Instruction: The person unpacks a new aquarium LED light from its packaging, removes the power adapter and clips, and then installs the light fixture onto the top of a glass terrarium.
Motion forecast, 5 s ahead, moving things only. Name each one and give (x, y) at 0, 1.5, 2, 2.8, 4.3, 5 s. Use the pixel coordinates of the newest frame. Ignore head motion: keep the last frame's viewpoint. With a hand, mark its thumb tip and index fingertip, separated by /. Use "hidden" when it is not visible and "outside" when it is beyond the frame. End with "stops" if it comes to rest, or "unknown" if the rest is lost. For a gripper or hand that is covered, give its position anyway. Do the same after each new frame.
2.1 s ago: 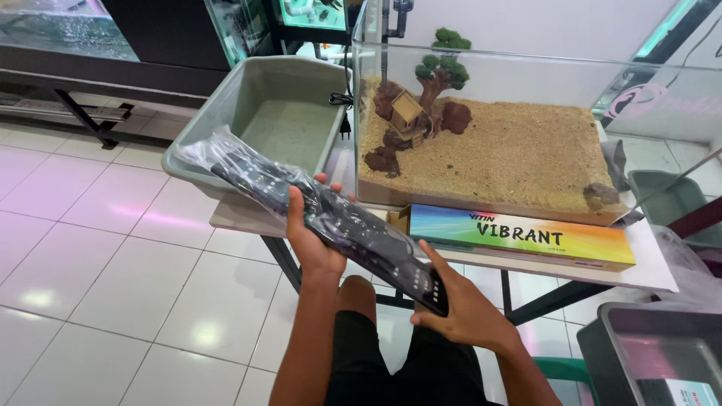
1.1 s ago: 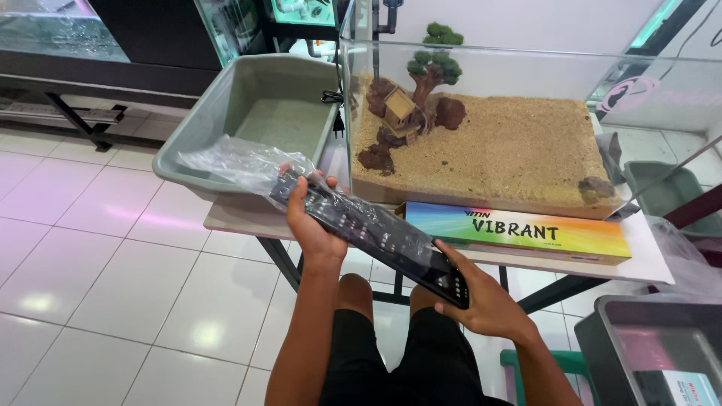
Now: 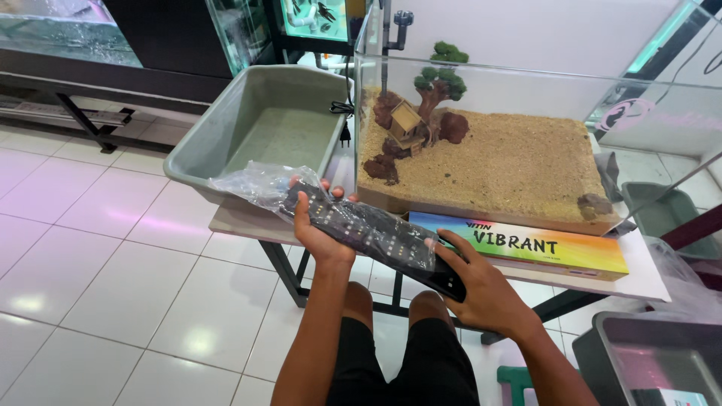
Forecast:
black LED light bar with cord: (375, 237) (468, 236) (476, 238) (452, 231) (448, 240) (447, 240)
clear plastic sleeve: (316, 209) (376, 185) (365, 217) (370, 218) (363, 254) (364, 260)
colorful VIBRANT box: (516, 245) (516, 245) (516, 245) (516, 245) (442, 310) (445, 312)
left hand: (303, 195)/(298, 179) (379, 207)/(373, 197) (343, 231)/(350, 207) (412, 256)/(402, 234) (369, 281)/(361, 280) (369, 283)/(362, 280)
right hand: (437, 296)/(426, 242) (514, 312)/(519, 257) (539, 315)/(532, 257) (522, 286)/(497, 234) (484, 272)/(463, 232) (477, 283)/(464, 237)

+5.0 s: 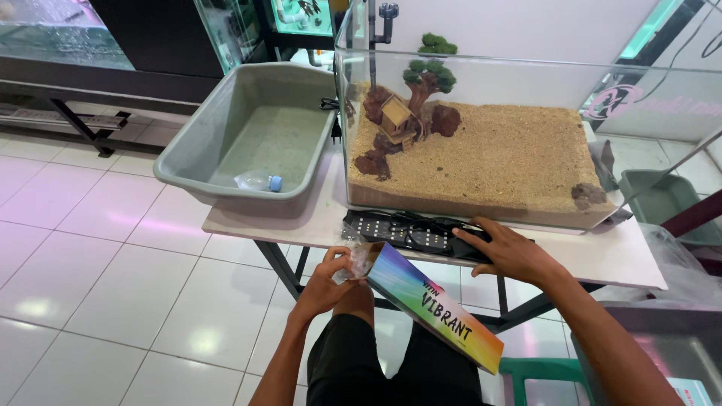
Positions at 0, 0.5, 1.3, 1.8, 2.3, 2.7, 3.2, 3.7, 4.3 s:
clear plastic sleeve: (355, 257) (356, 257) (356, 248) (351, 242) (350, 234) (363, 234) (352, 223) (416, 254) (420, 225)
colorful VIBRANT box: (434, 307) (434, 306) (424, 299) (428, 305) (458, 299) (436, 291) (464, 285) (473, 272) (487, 295)
left hand: (361, 280)/(354, 277) (364, 279)/(353, 277) (372, 276)/(361, 269) (357, 259)/(355, 258) (312, 222)/(323, 196) (336, 217)/(356, 209) (325, 207)/(324, 203) (418, 274)/(416, 244) (417, 221)/(417, 226)
right hand: (470, 277)/(456, 231) (468, 260)/(457, 231) (405, 336)/(408, 278) (418, 322)/(425, 272) (449, 316)/(453, 251) (439, 319)/(425, 249) (459, 311)/(446, 244) (465, 300)/(465, 230) (474, 313)/(479, 238)

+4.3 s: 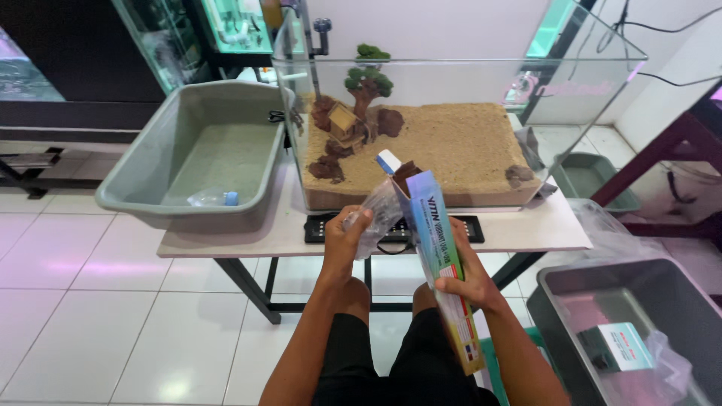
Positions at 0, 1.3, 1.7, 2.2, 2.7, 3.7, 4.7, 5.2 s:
clear plastic sleeve: (378, 217) hidden (548, 201) (519, 214) (481, 203) (457, 209) hidden hidden
colorful VIBRANT box: (442, 268) (479, 292) (445, 283) (447, 288) (440, 285) (415, 286) (414, 280) (411, 290)
left hand: (374, 213)/(375, 218) (479, 250)/(493, 231) (446, 246)/(461, 226) (462, 252)/(451, 191) (453, 245)/(462, 192) (427, 247)/(429, 201) (417, 227)/(398, 166) (409, 205)/(419, 169)
right hand: (435, 289)/(431, 221) (499, 247)/(497, 225) (549, 228)/(558, 221) (519, 209)/(512, 204) (505, 213)/(486, 187) (457, 220)/(460, 199) (467, 198)/(475, 170) (435, 209)/(435, 179)

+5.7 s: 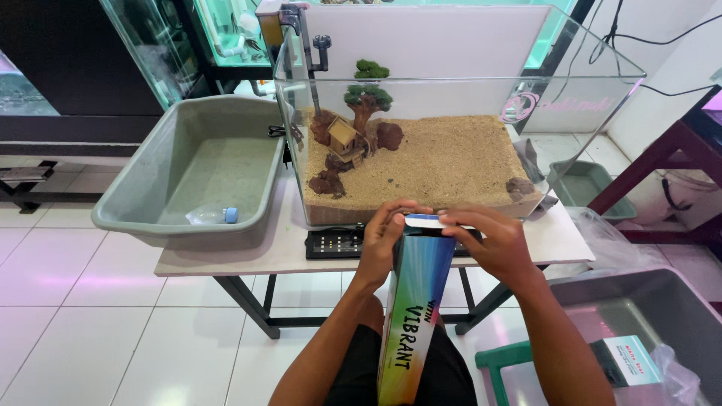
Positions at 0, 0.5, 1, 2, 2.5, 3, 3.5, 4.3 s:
colorful VIBRANT box: (415, 314) (417, 313) (420, 310) (425, 312) (425, 309) (465, 278) (544, 280) (711, 400)
left hand: (401, 215)/(416, 204) (405, 223)/(418, 219) (424, 225)/(431, 219) (420, 231)/(431, 223) (433, 256)/(429, 231) (453, 306)/(449, 267) (538, 295)/(530, 261) (712, 387)/(689, 342)
right hand: (441, 227)/(442, 218) (442, 237)/(438, 229) (445, 231)/(447, 229) (453, 239)/(450, 231) (447, 260)/(450, 235) (504, 234)/(555, 184) (535, 292)/(583, 251) outside

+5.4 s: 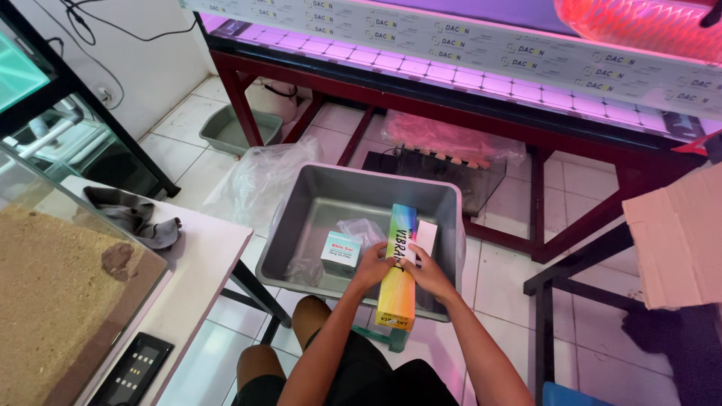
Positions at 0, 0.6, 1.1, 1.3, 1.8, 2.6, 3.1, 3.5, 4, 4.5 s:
small white cardboard box: (425, 238) (425, 238) (428, 235) (428, 235) (427, 232) (331, 246) (185, 320) outside outside outside
left hand: (404, 261)/(392, 244) (403, 256)/(393, 238) (408, 254)/(402, 234) (413, 261)/(408, 238) (408, 261)/(406, 238) (314, 235)/(286, 218) (112, 371)/(87, 340) outside outside outside
right hand: (396, 259)/(407, 243) (404, 253)/(412, 237) (407, 256)/(414, 229) (409, 261)/(416, 233) (423, 238)/(427, 223) (343, 292)/(335, 246) (226, 356)/(223, 288) outside outside outside

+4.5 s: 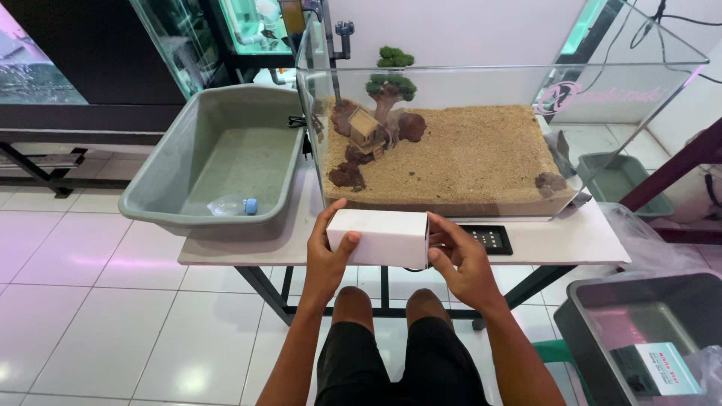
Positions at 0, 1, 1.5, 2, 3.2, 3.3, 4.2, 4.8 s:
small white cardboard box: (379, 238) (393, 231) (388, 237) (384, 240) (404, 267) (397, 263) (408, 264) (407, 260)
left hand: (355, 230)/(341, 197) (394, 261)/(381, 212) (389, 263)/(376, 219) (386, 267)/(369, 218) (408, 290)/(417, 240) (409, 292)/(410, 229) (413, 289)/(393, 232) (411, 286)/(395, 239)
right hand: (431, 251)/(432, 214) (440, 249)/(433, 211) (437, 250)/(429, 214) (429, 250)/(428, 221) (425, 298)/(433, 244) (451, 298)/(452, 236) (458, 275)/(464, 252) (469, 305)/(459, 266)

